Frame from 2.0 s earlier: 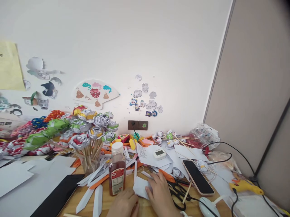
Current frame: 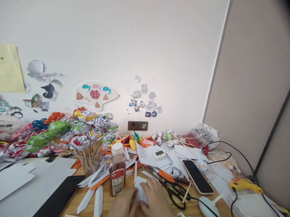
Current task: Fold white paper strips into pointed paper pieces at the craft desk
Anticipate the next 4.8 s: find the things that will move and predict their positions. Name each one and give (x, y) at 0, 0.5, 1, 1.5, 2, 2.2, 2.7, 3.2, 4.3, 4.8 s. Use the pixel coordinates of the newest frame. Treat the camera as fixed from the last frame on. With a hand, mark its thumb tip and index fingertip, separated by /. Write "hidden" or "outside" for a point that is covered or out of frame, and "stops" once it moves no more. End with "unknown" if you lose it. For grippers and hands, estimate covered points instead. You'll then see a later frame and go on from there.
left hand: (133, 199)/(139, 194) (139, 196)/(140, 196) (137, 186)/(134, 193) (139, 191)/(141, 183) (141, 193)/(141, 181) (140, 193)/(141, 185) (140, 191)/(139, 190) (138, 189)/(137, 190) stops
right hand: (142, 201)/(139, 188) (144, 190)/(139, 184) (133, 210)/(136, 184) (136, 203)/(137, 179) (138, 200)/(138, 180) (138, 197)/(140, 179) (138, 198)/(137, 184) (140, 194)/(140, 198) (141, 194)/(139, 195) (139, 194)/(139, 195)

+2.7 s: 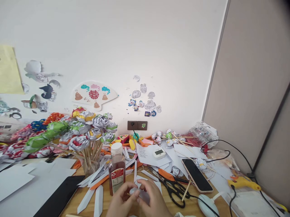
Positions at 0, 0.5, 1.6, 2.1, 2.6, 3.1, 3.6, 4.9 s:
left hand: (140, 190)/(139, 189) (138, 188)/(137, 189) (137, 189)/(137, 187) (137, 190)/(138, 187) (132, 186)/(134, 185) (131, 185)/(133, 183) (133, 184)/(133, 183) (133, 185)/(134, 186)
right hand: (138, 197)/(137, 183) (140, 193)/(140, 197) (140, 193)/(139, 194) (139, 193)/(139, 194) (141, 191)/(137, 191) (139, 197)/(135, 187) (141, 192)/(135, 185) (141, 195)/(136, 187)

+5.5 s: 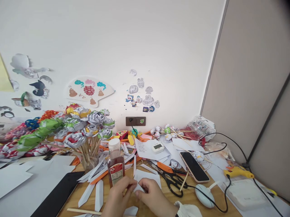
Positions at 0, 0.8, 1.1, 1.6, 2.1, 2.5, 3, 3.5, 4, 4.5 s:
white paper strip: (139, 188) (140, 185) (139, 185) (139, 184) (136, 180) (136, 178) (136, 178) (135, 178) (134, 179) (134, 181)
left hand: (135, 184)/(138, 187) (136, 181)/(134, 191) (138, 183)/(134, 193) (135, 180)/(132, 190) (131, 175)/(129, 182) (137, 180)/(132, 190) (136, 178)/(132, 189) (137, 181)/(133, 191) (138, 181)/(134, 188) (137, 181)/(132, 191)
right hand: (138, 193)/(137, 195) (140, 189)/(140, 193) (138, 187)/(140, 192) (136, 190)/(140, 195) (136, 187)/(139, 194) (137, 184)/(139, 193) (137, 184)/(139, 192) (136, 185)/(138, 192) stops

